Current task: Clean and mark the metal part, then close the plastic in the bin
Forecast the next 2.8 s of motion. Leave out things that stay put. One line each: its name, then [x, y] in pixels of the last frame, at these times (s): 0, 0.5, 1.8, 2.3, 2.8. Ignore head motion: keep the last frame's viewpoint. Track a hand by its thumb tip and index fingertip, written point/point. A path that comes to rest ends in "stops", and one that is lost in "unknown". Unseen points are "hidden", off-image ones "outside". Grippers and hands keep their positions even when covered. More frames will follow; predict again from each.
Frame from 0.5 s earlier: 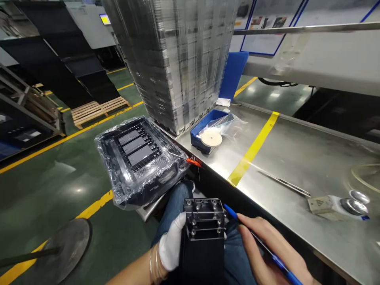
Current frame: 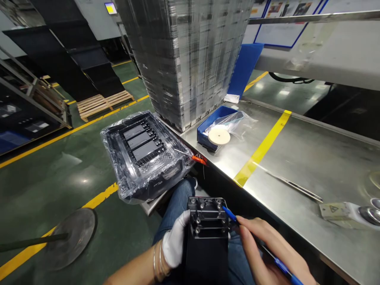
stack of black metal plates: [207, 241] hidden [205, 237] [201, 238] [199, 238]
blue pen-shaped tool: [261, 245] [248, 242] hidden hidden [240, 249]
right hand: [241, 229]/[236, 223] [233, 229]/[227, 223] unknown

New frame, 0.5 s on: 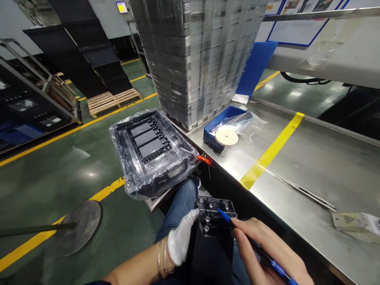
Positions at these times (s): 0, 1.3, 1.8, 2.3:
blue pen-shaped tool: [256, 246] hidden hidden [248, 252]

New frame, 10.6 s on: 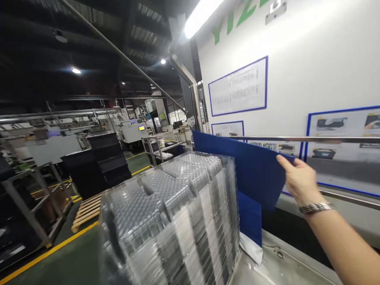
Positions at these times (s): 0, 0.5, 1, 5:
blue divider sheet: [246, 168] outside outside outside

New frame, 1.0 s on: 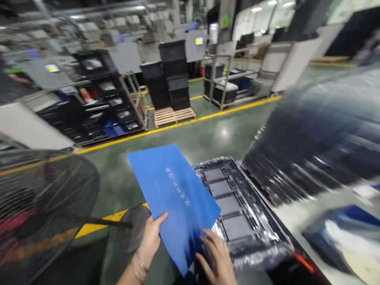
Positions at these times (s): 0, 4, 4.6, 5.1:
blue divider sheet: [175, 198] [220, 199] stops
clear plastic bin liner: [240, 218] [222, 161] [225, 181] [251, 189]
left hand: [170, 214]/[167, 209] [208, 143]/[208, 145] [228, 191]/[222, 192] [233, 193]/[223, 194]

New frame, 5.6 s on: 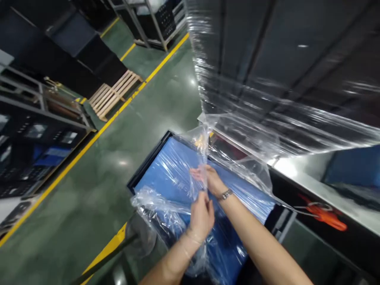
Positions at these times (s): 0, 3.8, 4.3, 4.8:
clear plastic bin liner: [201, 188] [187, 171] [213, 192] [207, 197]

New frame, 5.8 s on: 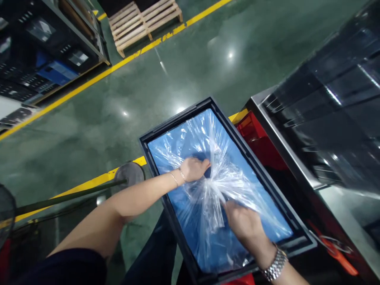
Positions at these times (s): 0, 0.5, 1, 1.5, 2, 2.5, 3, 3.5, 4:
clear plastic bin liner: [214, 186] [210, 182] [214, 181] [213, 182] [215, 188] [219, 185] [217, 182] [214, 183] [200, 179]
left hand: [207, 165]/[201, 165] [201, 163]/[197, 164] [213, 172]/[222, 169] [208, 182]/[204, 179] [210, 195]/[212, 195] [208, 185]/[209, 185] [207, 178]/[215, 175] [208, 175]/[206, 178] [196, 168]/[198, 167]
right hand: [225, 200]/[229, 209] [227, 193]/[219, 202] [209, 181]/[202, 185] [210, 176]/[210, 178] [212, 185]/[211, 184] [218, 184]/[213, 179] [215, 180]/[216, 180] [222, 190]/[214, 184] [217, 199]/[210, 189]

